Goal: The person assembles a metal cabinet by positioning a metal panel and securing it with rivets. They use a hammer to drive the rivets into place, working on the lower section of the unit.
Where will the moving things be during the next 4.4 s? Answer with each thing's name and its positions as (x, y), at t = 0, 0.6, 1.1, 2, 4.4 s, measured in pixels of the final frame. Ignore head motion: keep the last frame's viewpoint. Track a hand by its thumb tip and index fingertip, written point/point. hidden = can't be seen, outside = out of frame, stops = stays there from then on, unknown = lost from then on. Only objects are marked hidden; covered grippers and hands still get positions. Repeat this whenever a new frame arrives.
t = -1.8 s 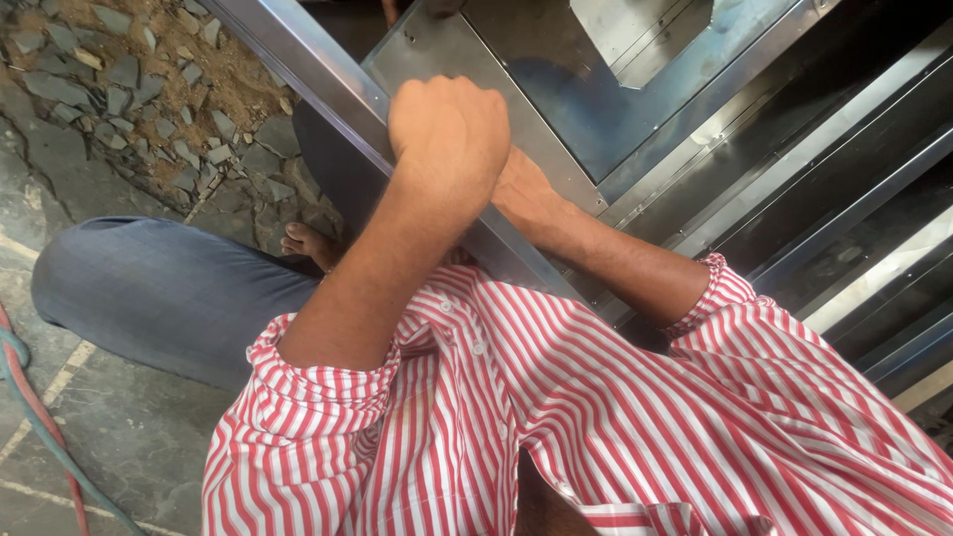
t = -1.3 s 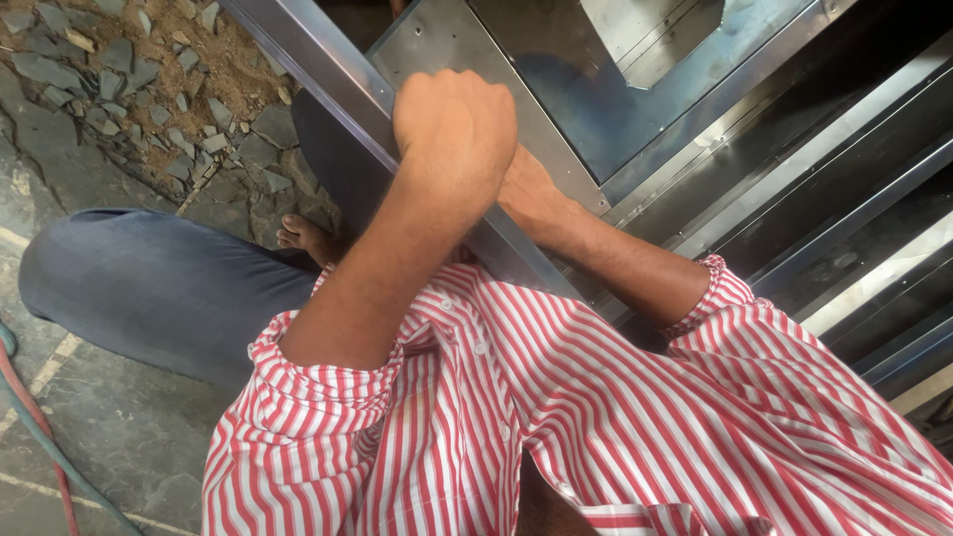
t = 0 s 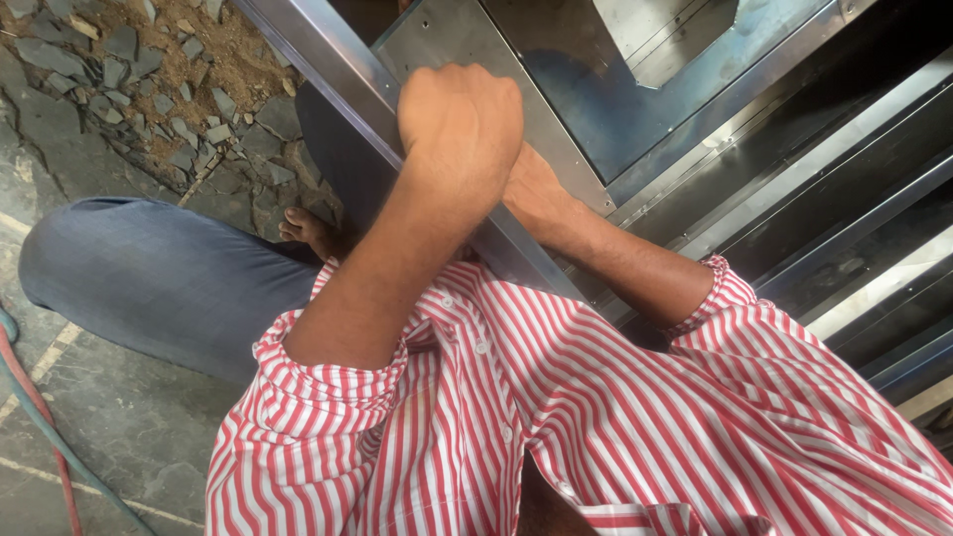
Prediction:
left hand: (479, 143)/(482, 137) (479, 142)/(480, 137) (480, 142)/(482, 135) (482, 131)/(483, 135) (528, 183)/(524, 178)
right hand: (464, 200)/(456, 165) (466, 196)/(465, 173) (465, 195)/(459, 168) (466, 180)/(464, 155) (498, 8)/(508, 27)

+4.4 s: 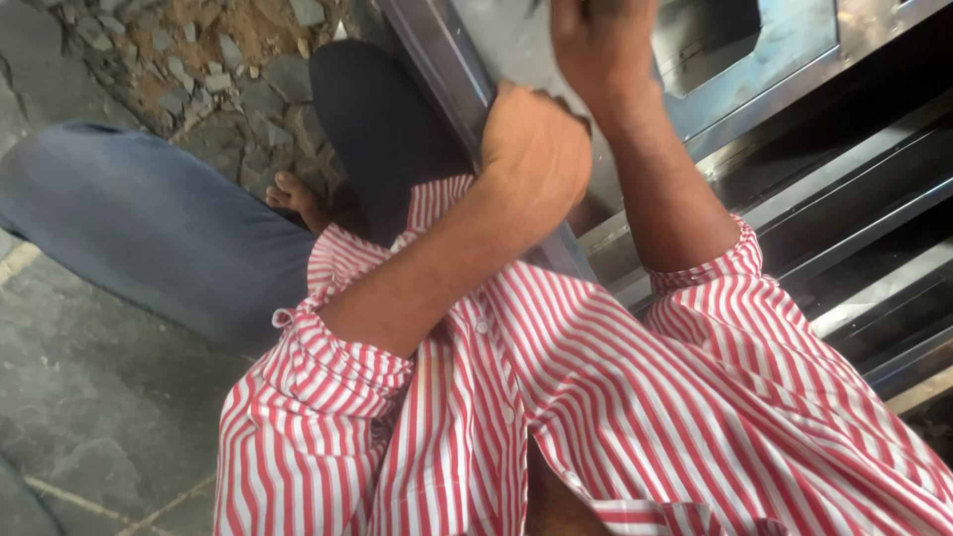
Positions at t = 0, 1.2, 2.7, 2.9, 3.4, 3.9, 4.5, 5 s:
blue steel door with octagonal cutout: (692, 67) (692, 67) (692, 67) (692, 67) (692, 67) (726, 105) (723, 106) (719, 80)
left hand: (565, 154)/(559, 150) (586, 162)/(554, 175) (592, 162)/(571, 171) (591, 160)/(571, 170) (603, 150)/(584, 153) (669, 137)/(671, 87) (664, 156)/(666, 93) (664, 160)/(674, 97)
right hand: outside/(565, 3) (481, 11)/outside (489, 8)/outside (487, 6)/outside (496, 38)/outside (542, 201)/(533, 159) (539, 204)/(535, 160) (531, 210)/(530, 175)

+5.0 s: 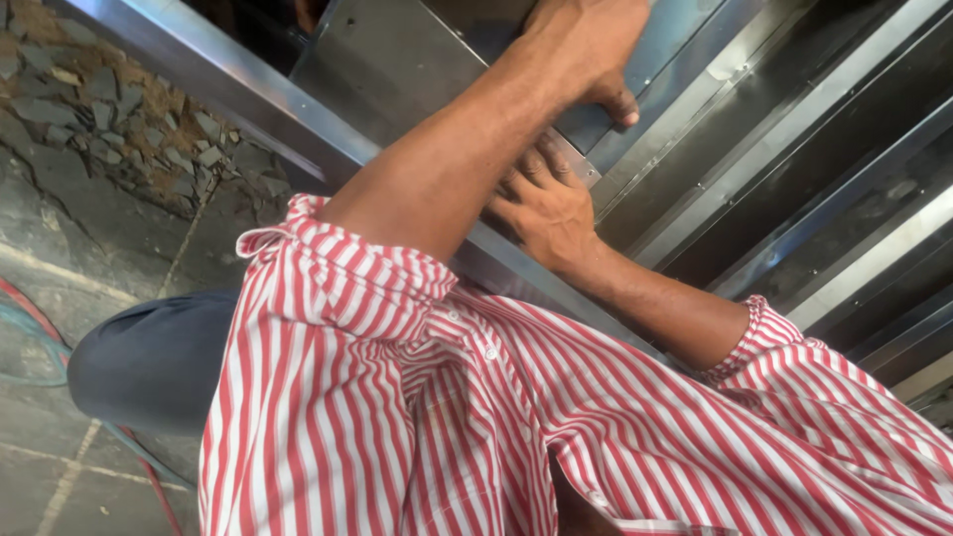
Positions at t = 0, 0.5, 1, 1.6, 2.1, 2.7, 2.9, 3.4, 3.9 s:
blue steel door with octagonal cutout: (640, 30) (624, 16) (633, 16) (652, 35) (659, 22) (706, 39) (705, 50) (550, 151) (556, 65)
left hand: (626, 123)/(618, 46) (622, 127)/(609, 68) (620, 120)/(605, 61) (615, 123)/(601, 69) (631, 112)/(614, 60) (675, 116)/(634, 63) (684, 128)/(637, 57) (620, 216)/(585, 167) (643, 208)/(613, 165)
right hand: (489, 225)/(478, 190) (493, 221)/(479, 196) (491, 216)/(477, 192) (481, 218)/(471, 188) (494, 212)/(480, 189) (497, 195)/(493, 153) (507, 182)/(504, 150) (614, 81)/(615, 69) (578, 101)/(563, 67)

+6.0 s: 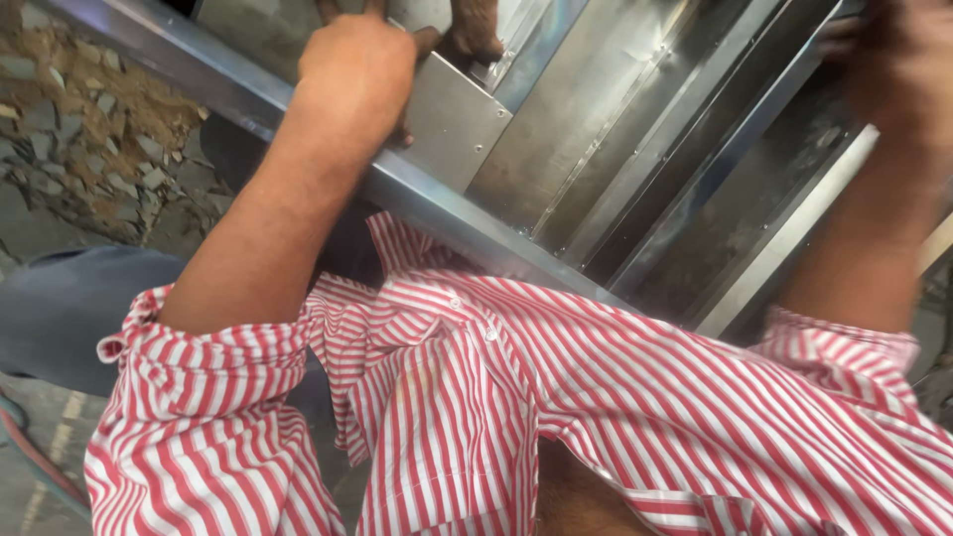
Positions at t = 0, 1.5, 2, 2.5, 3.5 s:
small steel punch: hidden (494, 114) (493, 108) (524, 131) (483, 152)
left hand: (395, 137)/(429, 38) (398, 129)/(403, 74) (400, 126)/(400, 72) (410, 108)/(404, 56) unknown

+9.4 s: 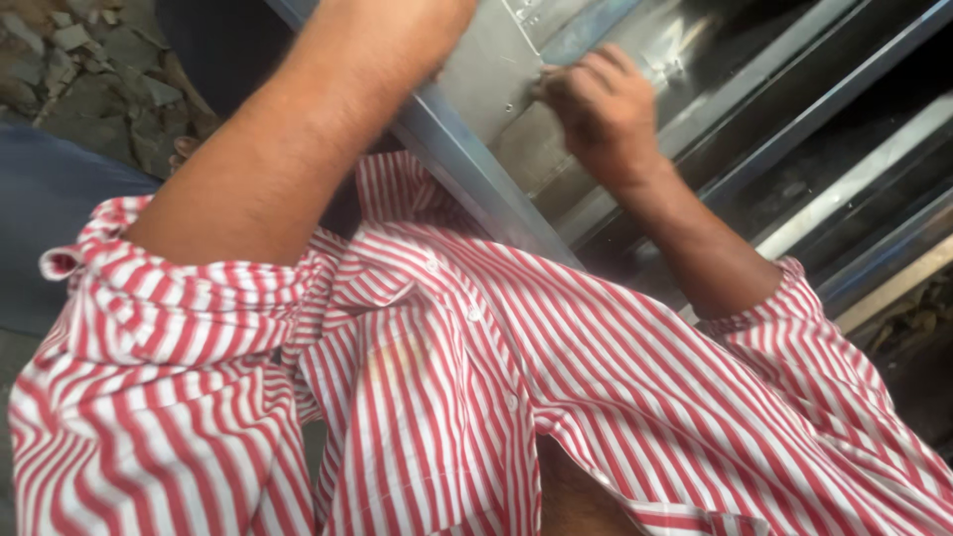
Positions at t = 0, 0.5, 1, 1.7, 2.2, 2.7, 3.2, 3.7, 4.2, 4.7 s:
small steel punch: (551, 86) (554, 89) (555, 71) (584, 59) (585, 60) (583, 65) (584, 62) (584, 62) (583, 63) hidden
right hand: (533, 76)/(545, 68) (540, 69)/(551, 76) (534, 72)/(553, 61) (551, 83)/(577, 44) (548, 74)/(578, 38) (552, 78)/(582, 45) (550, 75)/(580, 46) (546, 76)/(571, 43) (545, 75)/(567, 42) (547, 77)/(551, 59)

